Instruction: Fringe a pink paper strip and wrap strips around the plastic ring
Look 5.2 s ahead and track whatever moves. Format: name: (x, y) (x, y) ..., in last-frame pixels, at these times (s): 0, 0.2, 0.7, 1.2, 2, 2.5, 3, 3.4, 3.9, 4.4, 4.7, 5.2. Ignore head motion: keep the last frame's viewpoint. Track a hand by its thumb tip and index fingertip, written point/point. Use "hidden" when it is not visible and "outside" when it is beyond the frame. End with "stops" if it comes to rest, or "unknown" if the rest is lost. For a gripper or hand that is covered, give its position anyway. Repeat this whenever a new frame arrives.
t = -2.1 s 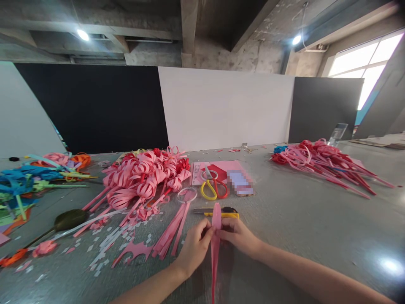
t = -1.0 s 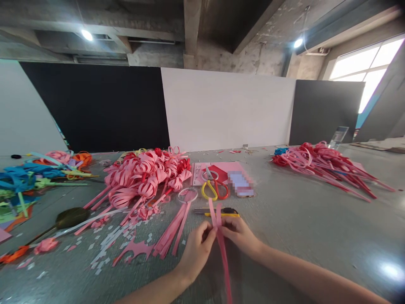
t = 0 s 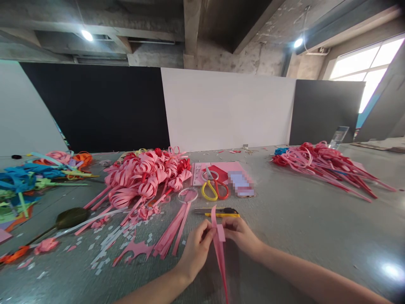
pink paper strip: (219, 246) (221, 244) (219, 245) (219, 243) (219, 243) (217, 243) (219, 241) (218, 236) (229, 268) (247, 278) (239, 255) (231, 254)
yellow utility knife: (220, 212) (220, 212) (220, 212) (220, 212) (220, 212) (220, 212) (220, 212) (220, 212) (220, 213) (217, 216) (239, 204) (242, 208)
left hand: (215, 228)/(215, 237) (216, 228)/(217, 239) (217, 227)/(221, 234) (217, 230)/(217, 240) (217, 231)/(219, 242) (216, 227)/(211, 239) (216, 228)/(214, 240) (218, 232)/(219, 237) (205, 278)/(221, 293) (230, 291)/(229, 293) (229, 277)/(230, 271) (225, 275)/(227, 262)
right hand: (219, 231)/(223, 236) (218, 234)/(220, 238) (219, 233)/(220, 236) (219, 233)/(219, 237) (217, 235)/(218, 243) (217, 230)/(223, 244) (217, 231)/(218, 237) (222, 224)/(222, 230) (231, 201)/(223, 196) (227, 213)/(221, 207) (241, 211)/(233, 197) (248, 213)/(240, 207)

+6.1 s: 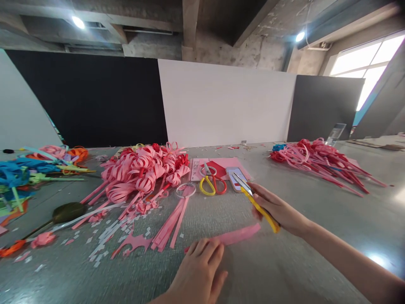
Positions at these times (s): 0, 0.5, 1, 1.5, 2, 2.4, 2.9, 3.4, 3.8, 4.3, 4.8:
yellow utility knife: (257, 205) (246, 204) (247, 212) (257, 221) (256, 222) (256, 224) (256, 223) (258, 223) (263, 221) (250, 213) (245, 226)
right hand: (254, 195)/(245, 184) (247, 212)/(235, 191) (248, 215)/(239, 210) (239, 231)/(241, 232) (240, 231)/(241, 232) (241, 232)/(242, 234) (241, 233)/(241, 234) (243, 232)/(245, 233) (246, 231)/(249, 231) (241, 217)/(244, 215) (234, 231)/(231, 226)

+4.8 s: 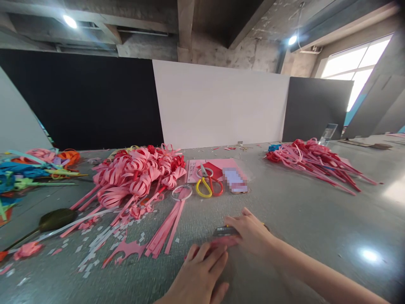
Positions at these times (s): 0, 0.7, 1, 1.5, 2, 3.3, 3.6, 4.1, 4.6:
yellow utility knife: (240, 230) (245, 212) (240, 238) (249, 229) (248, 228) (255, 225) (263, 219) (244, 220) (240, 229)
right hand: (231, 234)/(228, 229) (232, 214)/(233, 216) (225, 237)/(226, 243) (233, 234)/(234, 236) (234, 234)/(236, 235) (238, 232)/(241, 234) (245, 228)/(248, 229) (230, 227)/(233, 222) (235, 232)/(226, 226)

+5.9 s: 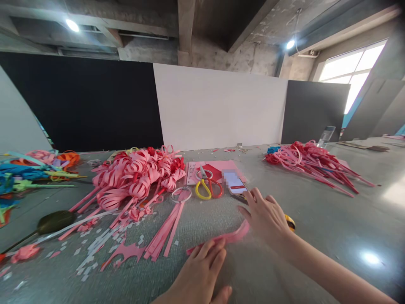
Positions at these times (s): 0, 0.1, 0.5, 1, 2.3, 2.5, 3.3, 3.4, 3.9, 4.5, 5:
yellow utility knife: (265, 210) (251, 209) (233, 225) (245, 233) (249, 227) (251, 227) (256, 226) (258, 226) (238, 231) stops
right hand: (243, 205)/(244, 199) (239, 206)/(240, 205) (227, 227)/(227, 230) (235, 234)/(232, 237) (236, 233)/(237, 238) (237, 233)/(238, 237) (241, 233)/(243, 234) (243, 232)/(246, 233) (232, 232)/(228, 228) stops

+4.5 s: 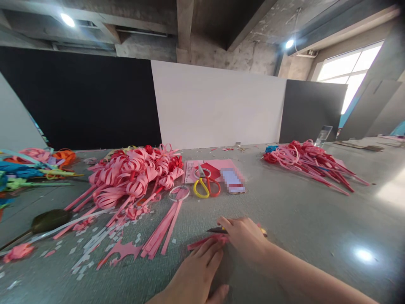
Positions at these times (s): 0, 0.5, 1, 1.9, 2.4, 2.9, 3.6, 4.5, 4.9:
pink paper strip: (214, 238) (216, 238) (216, 238) (215, 238) (216, 239) (222, 236) (218, 240) (218, 237) (216, 237)
yellow utility knife: (235, 231) (238, 228) (245, 226) (245, 227) (247, 225) (249, 210) (238, 233) (243, 226) (243, 228)
left hand: (226, 292)/(229, 249) (222, 282)/(225, 248) (220, 280)/(224, 250) (219, 279)/(224, 250) (221, 279)/(225, 251) (219, 278)/(224, 251) (222, 280)/(226, 248) (222, 280)/(220, 249) (220, 278)/(220, 249)
right hand: (231, 231)/(224, 229) (229, 230)/(225, 227) (230, 233)/(231, 234) (227, 233)/(231, 233) (232, 232)/(234, 232) (237, 211)/(239, 211) (230, 231)/(223, 229) (230, 228)/(229, 232) (230, 234)/(227, 236)

